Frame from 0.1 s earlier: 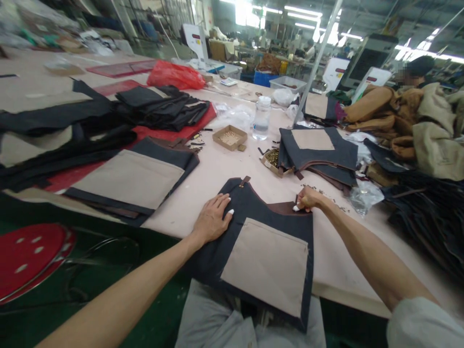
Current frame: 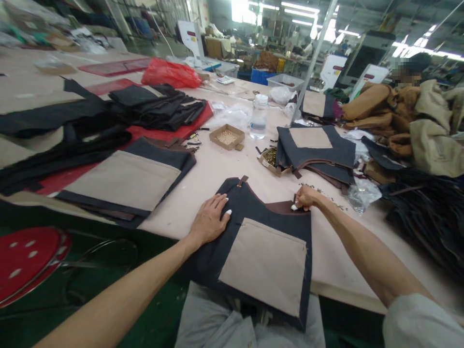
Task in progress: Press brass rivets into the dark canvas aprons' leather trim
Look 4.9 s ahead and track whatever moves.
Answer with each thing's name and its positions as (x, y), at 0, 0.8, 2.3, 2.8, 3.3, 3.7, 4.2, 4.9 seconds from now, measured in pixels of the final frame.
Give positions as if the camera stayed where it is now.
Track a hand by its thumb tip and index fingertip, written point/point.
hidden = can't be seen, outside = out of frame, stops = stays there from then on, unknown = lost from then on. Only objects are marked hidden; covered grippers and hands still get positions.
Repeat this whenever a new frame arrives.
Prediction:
dark canvas apron with beige pocket: (257, 247) (261, 253) (373, 259) (260, 221) (244, 235) (248, 235) (241, 229) (237, 232)
left hand: (229, 212)/(231, 200) (231, 215)/(232, 203) (354, 47)/(320, 69) (210, 172)/(221, 161) (201, 203)/(201, 194) (330, 307)/(338, 297) (278, 265)/(286, 234) (272, 248)/(276, 245)
right hand: (295, 209)/(299, 206) (308, 240)/(313, 230) (402, 315)/(365, 268) unknown

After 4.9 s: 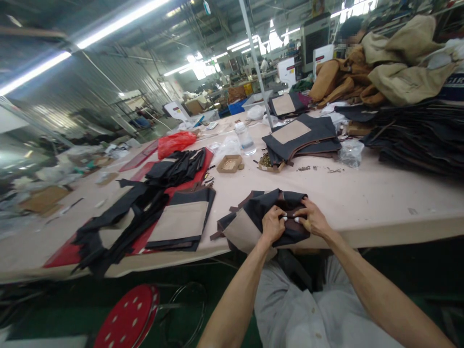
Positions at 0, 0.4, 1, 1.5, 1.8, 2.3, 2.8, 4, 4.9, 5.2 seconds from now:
left hand: (284, 218)/(287, 216) (285, 215)/(284, 215) (284, 212)/(279, 206) (283, 215)/(291, 214) (280, 216)/(288, 213) (278, 218)/(286, 214) stops
right hand: (300, 219)/(295, 215) (297, 214)/(298, 216) (299, 214)/(300, 215) (302, 199)/(302, 200) (311, 167)/(308, 165) (308, 167)/(305, 167) (307, 168)/(306, 168) (293, 214)/(293, 214) stops

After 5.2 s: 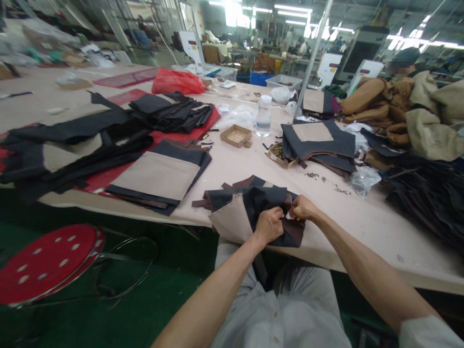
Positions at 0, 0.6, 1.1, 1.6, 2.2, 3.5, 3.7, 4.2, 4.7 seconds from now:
dark canvas apron with beige pocket: (254, 210) (255, 208) (256, 210) (265, 209) (261, 205) (260, 207) (257, 212) (262, 217) (263, 219)
small brass ring fastener: hidden hidden hidden hidden hidden hidden (315, 188) (293, 212) (294, 215)
left hand: (278, 221)/(285, 219) (279, 219)/(285, 217) (279, 220)/(286, 213) (290, 214)/(293, 216) (283, 214)/(290, 212) (283, 217)/(289, 215) (288, 213)/(291, 212) (291, 210)/(290, 213) (291, 214)/(291, 214)
right hand: (294, 216)/(292, 216) (290, 216)/(293, 213) (294, 249)/(291, 237) (322, 218)/(315, 213) (322, 176)/(325, 175) (324, 182)/(322, 179) (317, 189)/(317, 188) (297, 216)/(296, 213) (297, 218)/(295, 214)

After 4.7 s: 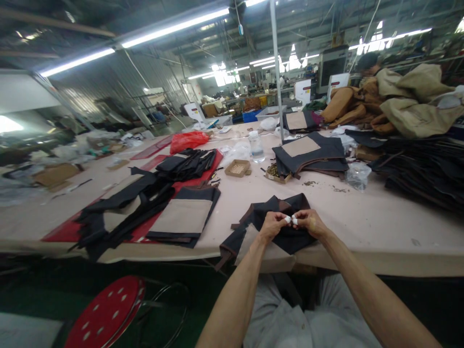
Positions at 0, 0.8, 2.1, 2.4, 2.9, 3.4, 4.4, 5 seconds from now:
small brass ring fastener: (292, 220) (294, 219) (287, 217) (287, 216) (289, 216) (293, 218) (298, 216) (304, 217)
left hand: (290, 220)/(291, 221) (293, 221)/(291, 217) (283, 218)/(283, 216) (283, 218)/(283, 215) (285, 216)/(284, 213) (291, 218)/(289, 214) (292, 219)/(293, 218) (297, 220)/(296, 218)
right hand: (295, 223)/(293, 220) (295, 219)/(296, 216) (295, 220)/(289, 216) (295, 218)/(289, 215) (294, 219)/(291, 217) (297, 219)/(292, 218) (303, 219)/(302, 217) (308, 220)/(306, 217)

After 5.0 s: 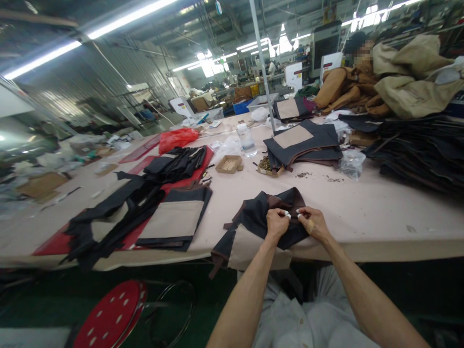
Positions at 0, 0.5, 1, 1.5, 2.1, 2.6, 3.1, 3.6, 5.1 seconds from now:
small brass ring fastener: (296, 214) (296, 215) (294, 216) (291, 216) (287, 215) (288, 215) (284, 213) (279, 214) (280, 218)
left hand: (288, 217)/(288, 215) (290, 217)/(289, 216) (289, 217)/(288, 216) (288, 217)/(287, 217) (288, 218)/(288, 217) (288, 220)/(288, 217) (283, 215)/(282, 211) (276, 212)/(274, 210) (275, 223)/(277, 219)
right hand: (300, 217)/(298, 213) (300, 217)/(298, 214) (300, 217)/(298, 219) (296, 218)/(294, 219) (292, 216)/(290, 215) (292, 218)/(294, 218) (288, 214)/(287, 212) (283, 216)/(281, 212) (288, 218)/(285, 216)

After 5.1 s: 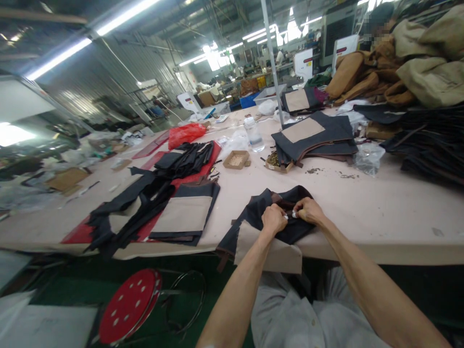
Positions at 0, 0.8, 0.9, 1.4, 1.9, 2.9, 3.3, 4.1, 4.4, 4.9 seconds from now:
left hand: (284, 220)/(286, 216) (286, 212)/(279, 204) (285, 213)/(278, 204) (279, 209)/(276, 207) (278, 209)/(277, 207) (280, 213)/(279, 209) (282, 215)/(280, 212) (279, 217)/(279, 214) stops
right hand: (298, 215)/(295, 213) (292, 212)/(296, 207) (291, 212)/(296, 206) (321, 179)/(320, 179) (323, 167)/(321, 165) (323, 172)/(324, 174) (301, 190)/(300, 189) (290, 216)/(287, 216) (289, 214)/(287, 214) (290, 211)/(286, 213)

